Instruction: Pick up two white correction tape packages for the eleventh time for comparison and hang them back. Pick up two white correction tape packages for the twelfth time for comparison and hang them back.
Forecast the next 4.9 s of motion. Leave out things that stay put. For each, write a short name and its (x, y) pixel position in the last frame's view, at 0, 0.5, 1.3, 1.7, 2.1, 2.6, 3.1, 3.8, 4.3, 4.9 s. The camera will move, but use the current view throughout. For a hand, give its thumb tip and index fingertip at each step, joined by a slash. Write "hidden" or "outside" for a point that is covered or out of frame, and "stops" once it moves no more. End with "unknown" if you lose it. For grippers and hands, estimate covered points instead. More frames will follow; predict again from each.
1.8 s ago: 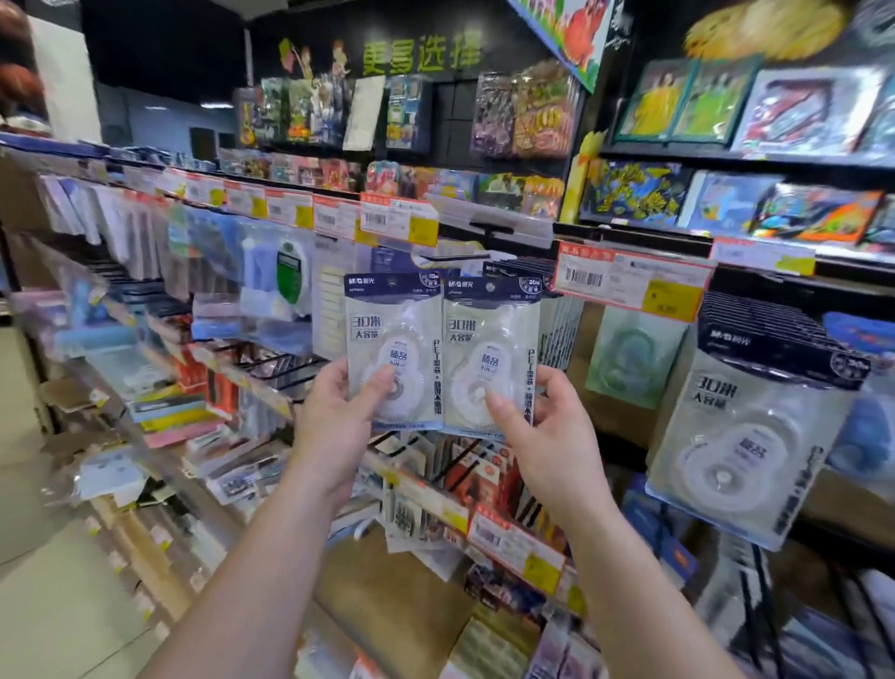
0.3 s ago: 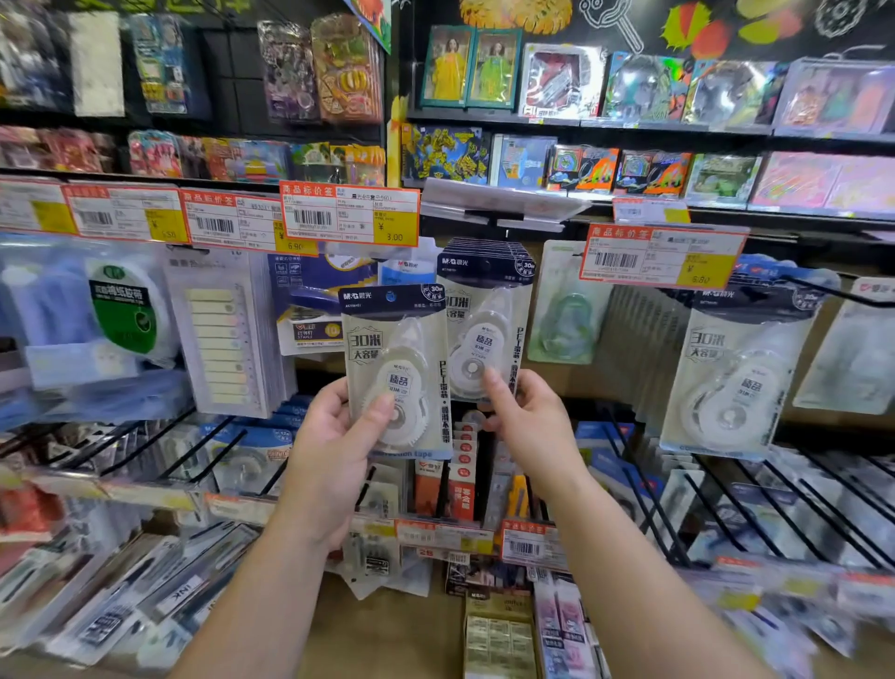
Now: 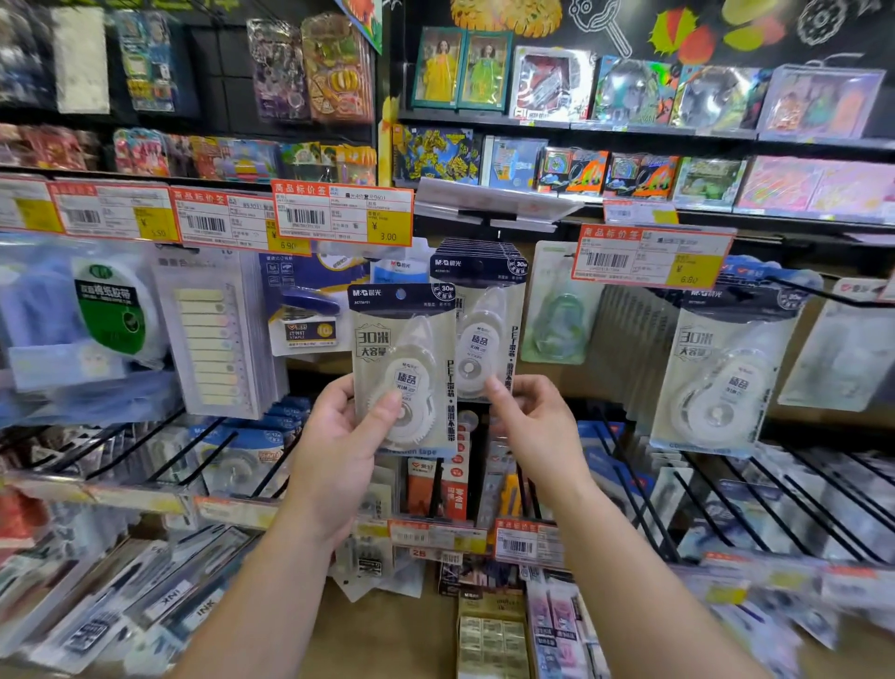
white correction tape package: (403, 368) (454, 351) (474, 340) (472, 333) stops
left hand: (397, 395)/(390, 372) (444, 379)/(431, 357) (468, 380)/(445, 403) (464, 379)/(434, 413) (456, 416)/(430, 434) (624, 541)/(576, 494) outside outside outside outside
right hand: (491, 373)/(505, 381) (469, 402)/(480, 421) (494, 392)/(512, 411) (490, 387)/(516, 415) (494, 418)/(516, 427) (645, 554)/(652, 525) outside outside outside outside

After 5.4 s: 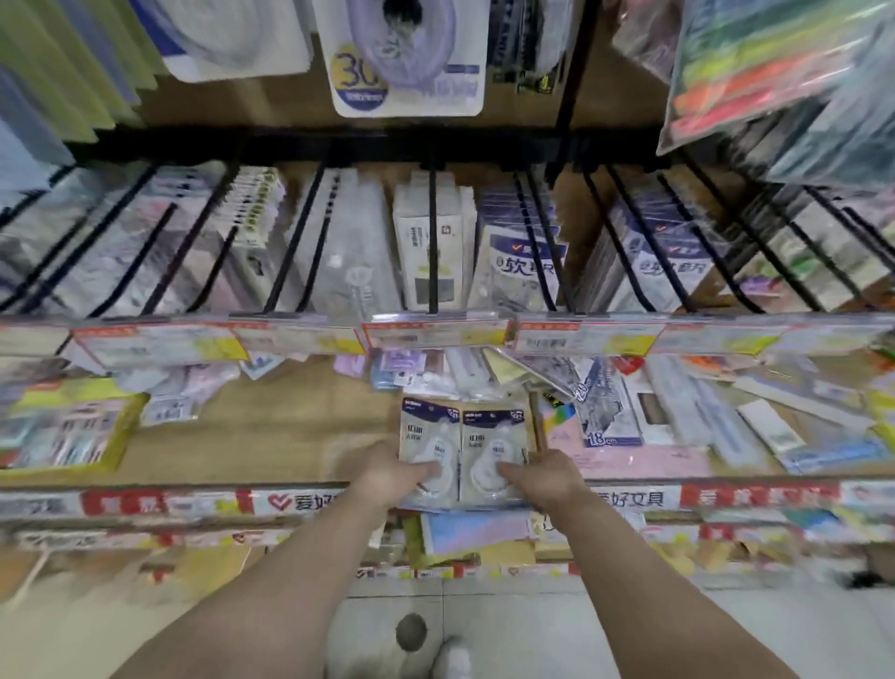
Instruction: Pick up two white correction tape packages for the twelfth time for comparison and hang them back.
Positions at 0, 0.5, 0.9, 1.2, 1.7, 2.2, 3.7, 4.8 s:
white correction tape package: (428, 452) (267, 479) outside outside outside outside outside outside
white correction tape package: (494, 455) (349, 454) outside outside outside outside outside outside
left hand: (438, 469)/(422, 461) (274, 497)/(270, 487) outside outside outside outside outside outside
right hand: (497, 467)/(516, 477) (344, 474)/(357, 475) outside outside outside outside outside outside

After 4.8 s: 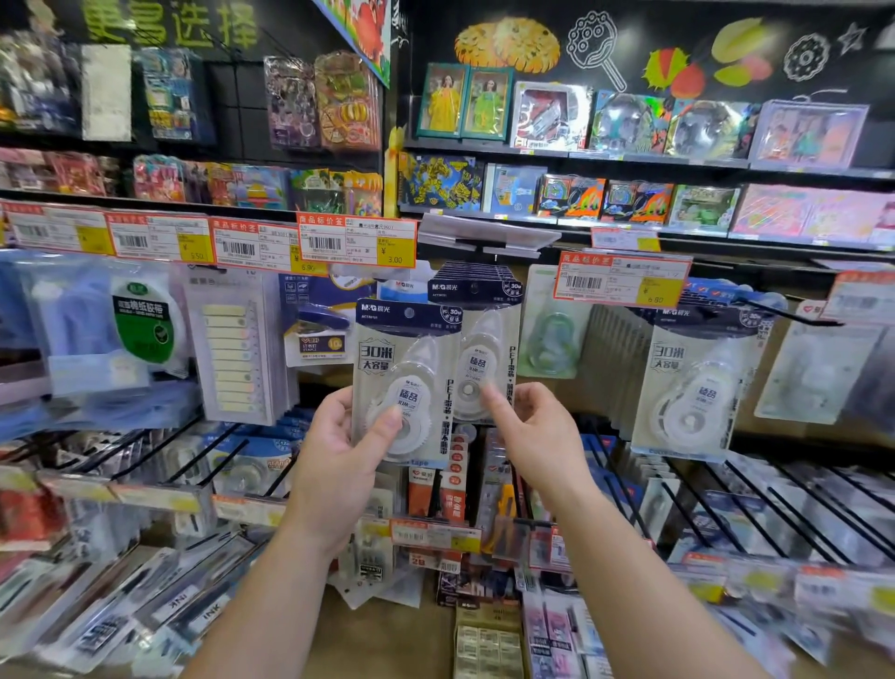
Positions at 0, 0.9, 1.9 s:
white correction tape package: (403, 384) (462, 363) (467, 350)
left hand: (395, 410)/(385, 388) (451, 393)/(451, 368) (458, 383)/(423, 347)

